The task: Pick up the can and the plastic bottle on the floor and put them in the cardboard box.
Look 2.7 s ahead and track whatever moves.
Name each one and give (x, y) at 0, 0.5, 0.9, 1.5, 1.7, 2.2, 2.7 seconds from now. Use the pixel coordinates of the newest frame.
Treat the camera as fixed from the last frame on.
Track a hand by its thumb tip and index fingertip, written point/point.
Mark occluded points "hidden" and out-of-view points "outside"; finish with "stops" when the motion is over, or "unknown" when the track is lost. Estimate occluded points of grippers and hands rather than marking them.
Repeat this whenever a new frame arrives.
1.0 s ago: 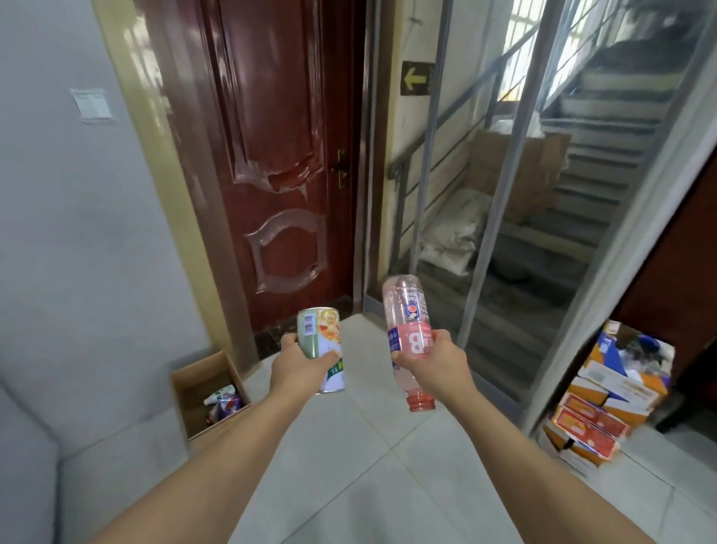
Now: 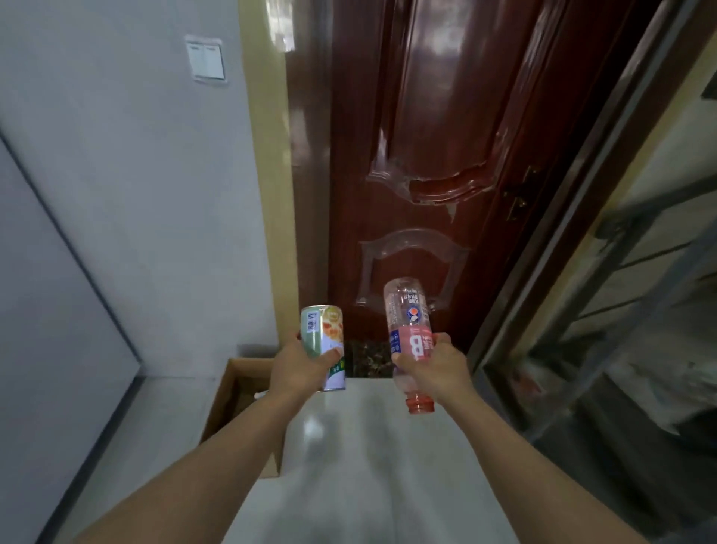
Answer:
green and white drink can: (324, 347) (287, 306) (232, 335) (228, 353) (236, 360) (247, 400) (251, 433)
clear plastic bottle with pink label: (411, 342) (347, 274) (283, 289) (253, 318) (254, 329) (256, 377) (255, 412)
left hand: (340, 348)/(309, 335) (301, 299)/(271, 306) (242, 325)/(214, 342) (233, 343)/(215, 366) (241, 348)/(226, 372) (249, 390)/(239, 413) (254, 425)/(245, 445)
right hand: (392, 353)/(426, 342) (340, 286)/(354, 277) (279, 298)/(288, 284) (252, 325)/(254, 315) (257, 336)/(256, 329) (259, 383)/(259, 376) (257, 418)/(256, 408)

